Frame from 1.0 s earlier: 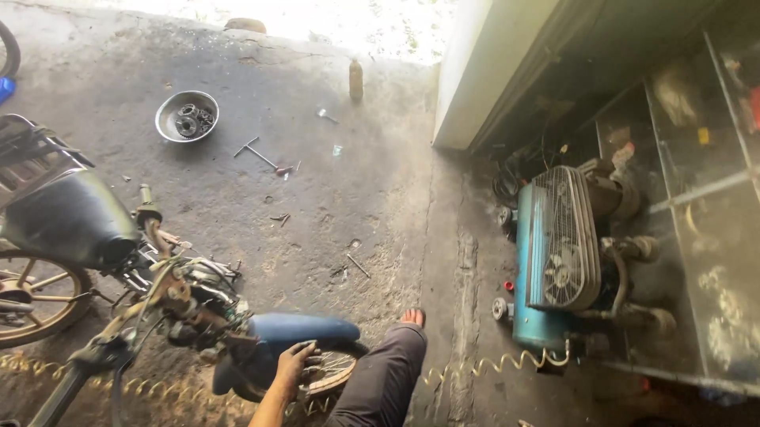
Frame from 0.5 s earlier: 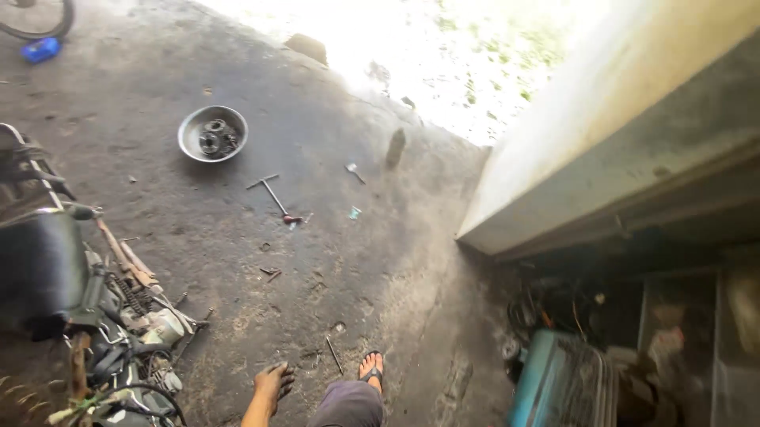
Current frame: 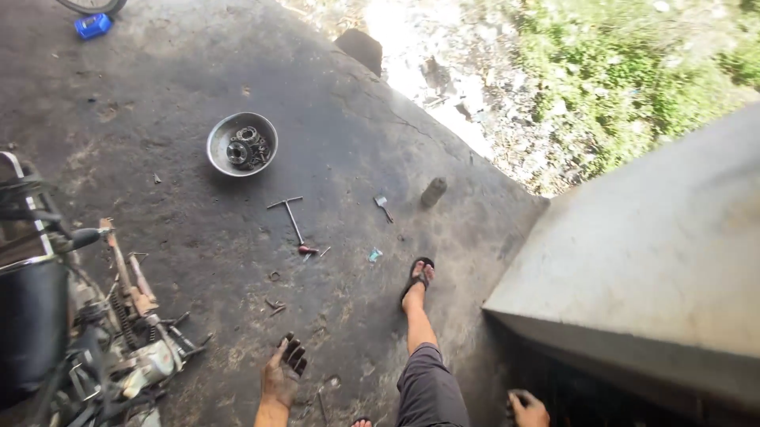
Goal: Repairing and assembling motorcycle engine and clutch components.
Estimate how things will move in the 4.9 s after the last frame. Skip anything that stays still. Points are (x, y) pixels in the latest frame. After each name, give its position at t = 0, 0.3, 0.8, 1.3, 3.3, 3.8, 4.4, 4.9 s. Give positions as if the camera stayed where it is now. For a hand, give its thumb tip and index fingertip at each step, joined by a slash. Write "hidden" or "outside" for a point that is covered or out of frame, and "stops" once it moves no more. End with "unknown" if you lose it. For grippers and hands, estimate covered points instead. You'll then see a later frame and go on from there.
dirty plastic bottle: (433, 192) (433, 192) (433, 192) (284, 89) (455, 405) outside outside outside
flat paintbrush: (382, 208) (382, 208) (251, 124) (301, 87) (430, 376) outside outside outside
left hand: (285, 342)/(292, 334) (307, 259)/(313, 251) (329, 192)/(327, 182) (323, 179)/(320, 170) (515, 426)/(508, 421) unknown
right hand: (510, 393)/(506, 393) (408, 221)/(409, 224) (260, 130)/(260, 120) (296, 94)/(289, 82) (445, 381)/(430, 381) outside outside outside

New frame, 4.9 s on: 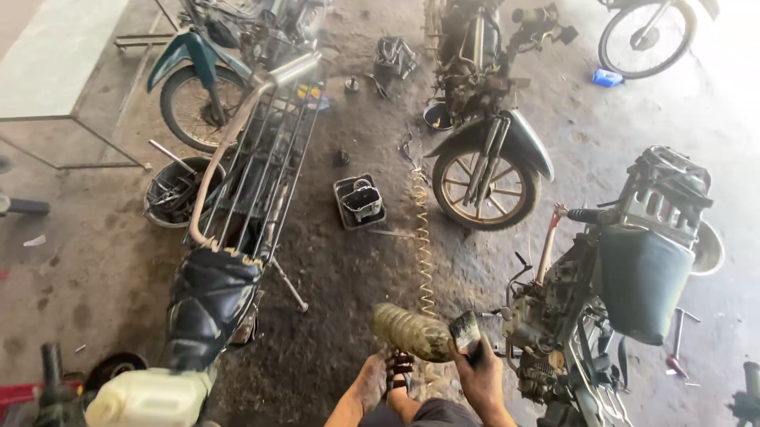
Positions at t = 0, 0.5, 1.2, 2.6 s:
dirty plastic bottle: (413, 332) (382, 214) (373, 90) (328, 13)
flat paintbrush: (467, 336) (417, 220) (394, 94) (409, 32)
left hand: (386, 349)/(394, 359) (366, 210)/(388, 219) (372, 85)/(387, 98) (319, 2)/(332, 20)
right hand: (453, 348)/(463, 337) (410, 228)/(421, 219) (388, 98)/(397, 93) (411, 32)/(418, 41)

